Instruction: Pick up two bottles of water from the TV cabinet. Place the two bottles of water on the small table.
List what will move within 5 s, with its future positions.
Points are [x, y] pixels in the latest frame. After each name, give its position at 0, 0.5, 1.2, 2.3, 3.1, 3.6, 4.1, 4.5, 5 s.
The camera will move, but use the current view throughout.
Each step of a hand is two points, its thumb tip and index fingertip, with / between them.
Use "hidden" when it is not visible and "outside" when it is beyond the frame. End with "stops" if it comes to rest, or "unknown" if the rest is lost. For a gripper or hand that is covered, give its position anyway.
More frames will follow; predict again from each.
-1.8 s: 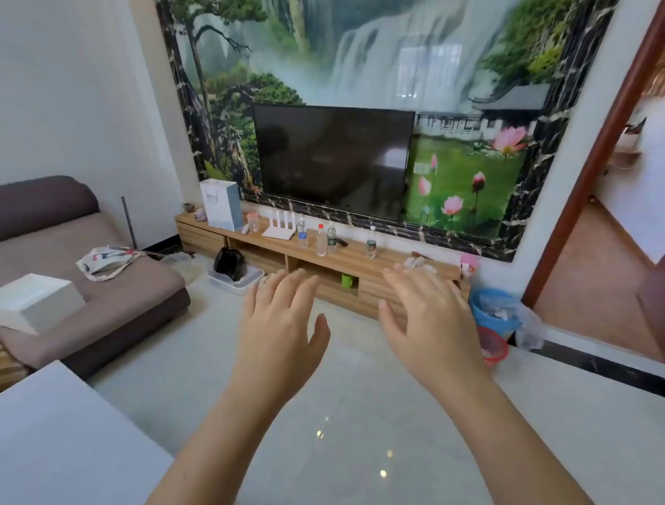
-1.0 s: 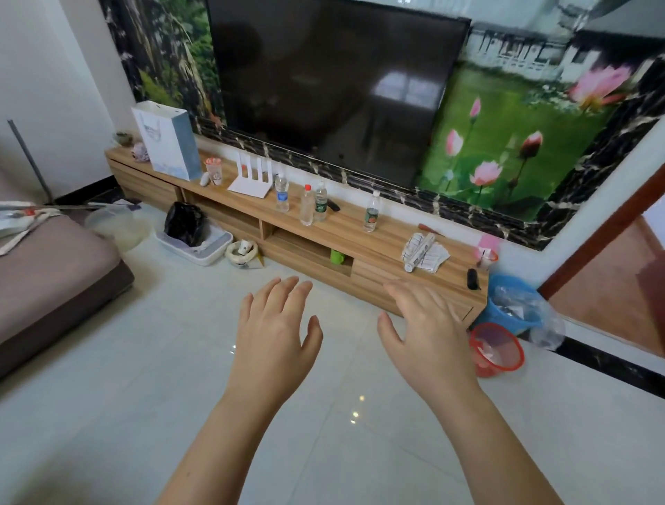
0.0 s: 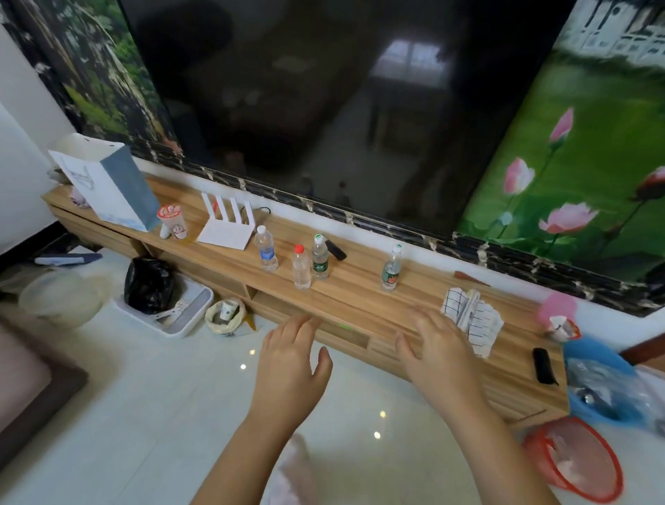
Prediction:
clear bottle with red cap: [301, 268] [301, 268] [301, 268] [298, 263] [252, 205] [208, 166] [162, 208] [134, 343] outside
green-label water bottle: [320, 257] [320, 257] [320, 257] [320, 257] [286, 195] [238, 142] [192, 176] [152, 274] outside
left hand: [323, 349]/[321, 326] [281, 236]/[280, 231] [295, 247]/[283, 239] [308, 269]/[295, 258] [267, 209]/[250, 201] [234, 172]/[204, 160] [198, 203]/[157, 206] [183, 303]/[111, 353] outside
right hand: [400, 336]/[404, 314] [326, 227]/[331, 217] [316, 246]/[325, 237] [309, 263]/[320, 249] [273, 203]/[285, 186] [234, 161]/[233, 129] [201, 198]/[176, 169] [187, 297]/[130, 275] outside

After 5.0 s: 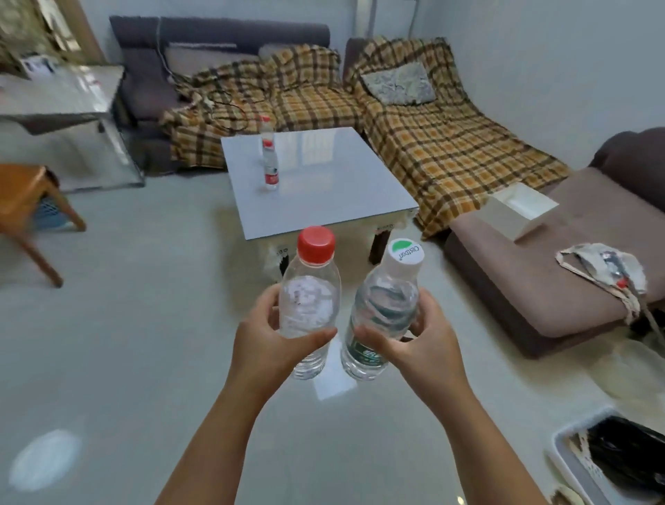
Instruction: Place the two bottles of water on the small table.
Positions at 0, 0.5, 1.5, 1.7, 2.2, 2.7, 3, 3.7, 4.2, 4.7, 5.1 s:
clear bottle with red cap: [310, 302] [153, 230] [37, 88] [12, 74] [30, 48] [11, 16] outside [12, 13] [39, 39] [54, 60] [56, 59]
green-label water bottle: [383, 309] [217, 213] [82, 84] [50, 63] [55, 35] [42, 12] outside [29, 2] [57, 35] [67, 53] [66, 54]
left hand: [336, 335]/[308, 288] [187, 253]/[158, 234] [64, 101]/[45, 95] [41, 90]/[17, 79] [49, 62]/[34, 54] [29, 29]/[16, 22] [10, 21]/outside [25, 21]/[17, 24] [48, 46]/[42, 48] [64, 68]/[57, 67] [66, 66]/[60, 67]
right hand: [354, 336]/[383, 290] [208, 243]/[223, 210] [86, 109]/[92, 91] [53, 87]/[63, 74] [57, 55]/[67, 45] [46, 30]/[53, 21] [20, 18]/[27, 9] [33, 20]/[39, 12] [59, 49]/[68, 45] [68, 66]/[78, 63] [65, 66]/[76, 64]

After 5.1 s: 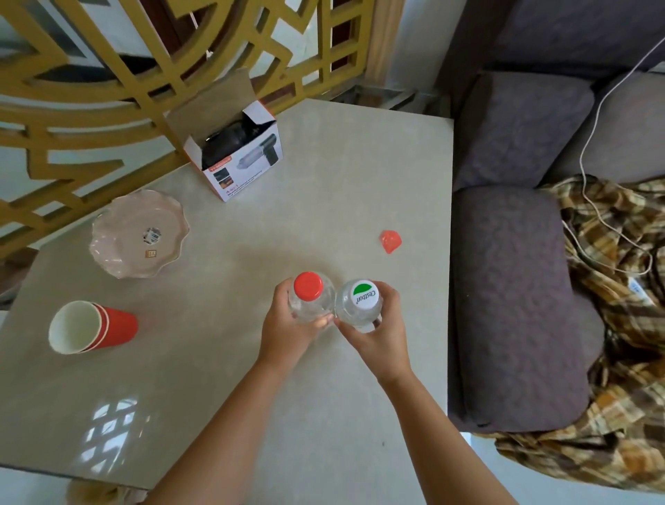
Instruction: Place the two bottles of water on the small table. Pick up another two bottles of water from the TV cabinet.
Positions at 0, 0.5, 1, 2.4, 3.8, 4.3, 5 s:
green-label water bottle: [359, 304] [355, 305] [354, 304] outside hidden hidden hidden
left hand: [336, 316]/[308, 282] [332, 322]/[300, 270] [325, 310]/[304, 275] unknown
right hand: [334, 321]/[366, 286] [339, 330]/[364, 276] [347, 312]/[360, 278] unknown

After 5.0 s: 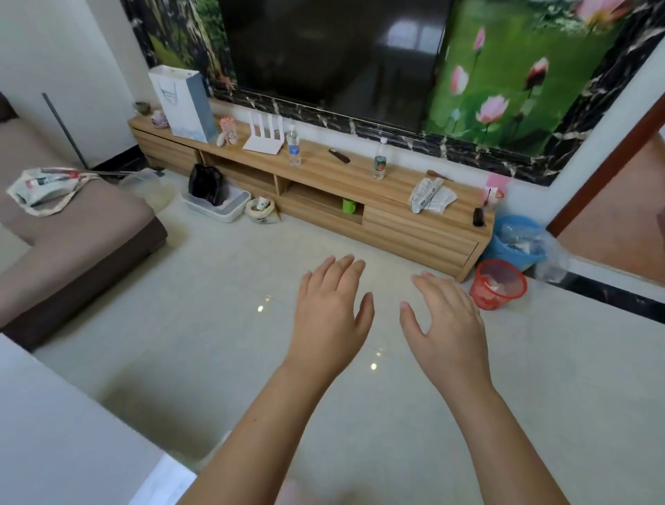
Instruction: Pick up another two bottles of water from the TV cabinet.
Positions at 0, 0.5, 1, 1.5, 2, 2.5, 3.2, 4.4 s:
green-label water bottle: [380, 160] [380, 160] [380, 160] [380, 160] [380, 160] [382, 161] [356, 149] [315, 149]
left hand: [366, 292]/[357, 267] [309, 165]/[308, 159] [313, 117]/[313, 117] [330, 91]/[330, 94] [350, 107]/[352, 107] [356, 131]/[357, 132] [335, 112]/[336, 110] [300, 140]/[290, 137]
right hand: [408, 304]/[414, 280] [329, 156]/[336, 149] [331, 112]/[338, 113] [352, 102]/[359, 99] [368, 121]/[378, 119] [374, 145]/[385, 147] [350, 134]/[357, 131] [308, 136]/[314, 132]

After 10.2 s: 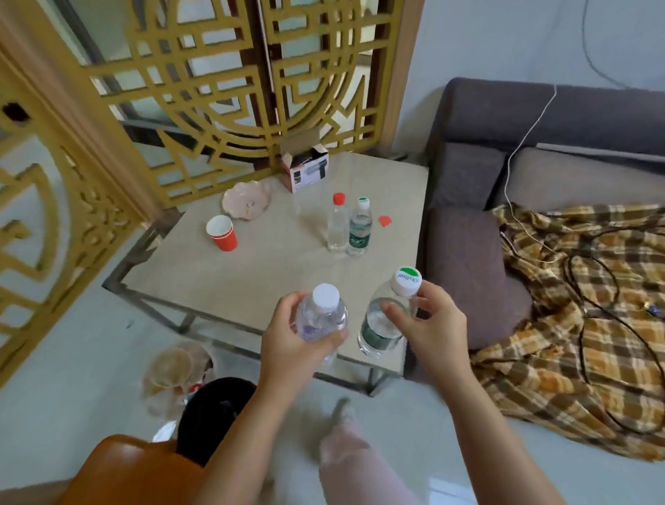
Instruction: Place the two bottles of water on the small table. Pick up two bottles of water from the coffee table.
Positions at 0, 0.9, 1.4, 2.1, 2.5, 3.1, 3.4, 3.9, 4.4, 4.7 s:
green-label water bottle: [389, 312] [360, 248] [357, 246] [359, 246] [356, 244] [356, 244] [356, 244] [356, 244] hidden hidden
blue-label water bottle: [321, 320] [329, 238] [330, 238] [333, 239] [332, 237] [333, 240] [333, 240] [333, 240] hidden hidden
left hand: [348, 335]/[317, 299] [342, 239]/[325, 221] [346, 236]/[327, 222] [348, 236]/[328, 223] [344, 237]/[322, 217] [394, 219]/[395, 206] [461, 267]/[467, 251] outside unknown
right hand: [384, 305]/[398, 281] [351, 237]/[363, 227] [345, 235]/[359, 227] [346, 235]/[362, 227] [352, 232]/[374, 222] [419, 225]/[429, 220] [485, 282]/[502, 272] outside unknown

